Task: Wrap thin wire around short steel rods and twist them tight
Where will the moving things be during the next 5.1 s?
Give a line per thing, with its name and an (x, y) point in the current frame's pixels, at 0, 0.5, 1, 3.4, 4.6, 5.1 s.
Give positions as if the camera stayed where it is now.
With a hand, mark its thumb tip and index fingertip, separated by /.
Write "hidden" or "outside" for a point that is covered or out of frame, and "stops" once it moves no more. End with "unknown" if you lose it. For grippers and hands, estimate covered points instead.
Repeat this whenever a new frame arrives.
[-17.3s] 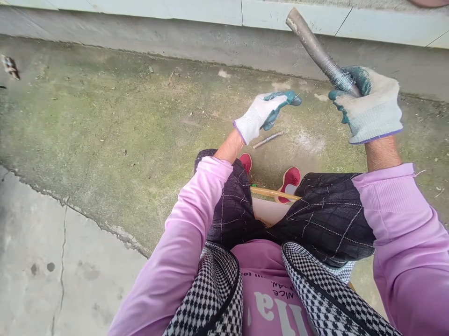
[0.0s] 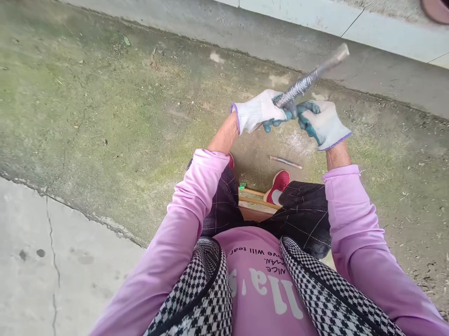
thick rod wrapped with wire: (307, 81) (279, 113) hidden hidden (292, 77) (324, 53)
left hand: (284, 121)/(293, 120) (263, 119)/(262, 117) unknown
right hand: (296, 112)/(294, 117) (289, 123)/(287, 124) (293, 111)/(299, 111) (302, 116)/(295, 118) (296, 107)/(297, 97) (312, 95)/(313, 99)

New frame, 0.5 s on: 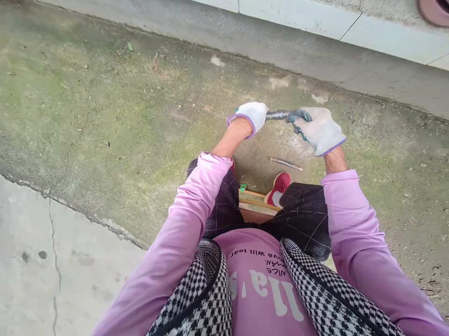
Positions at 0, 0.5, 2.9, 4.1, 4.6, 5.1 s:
thick rod wrapped with wire: (279, 115) hidden hidden (292, 80) (324, 56) (284, 127)
right hand: (289, 125)/(288, 126) (293, 113)/(300, 113) (303, 118)/(295, 120) (296, 109)/(297, 99) (312, 98)/(313, 101) (296, 139)/(301, 137)

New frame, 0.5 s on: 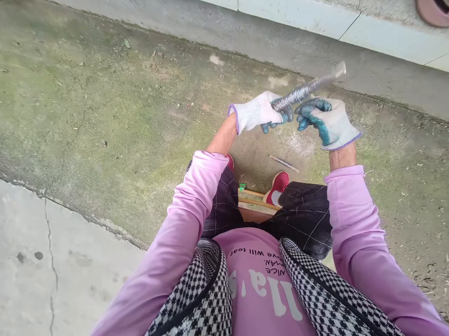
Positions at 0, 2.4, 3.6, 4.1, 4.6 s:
thick rod wrapped with wire: hidden hidden (292, 79) (324, 55) (283, 126)
right hand: (293, 112)/(299, 113) (302, 118)/(294, 119) (295, 108)/(297, 98) (312, 97)/(313, 100) (295, 138)/(300, 137)

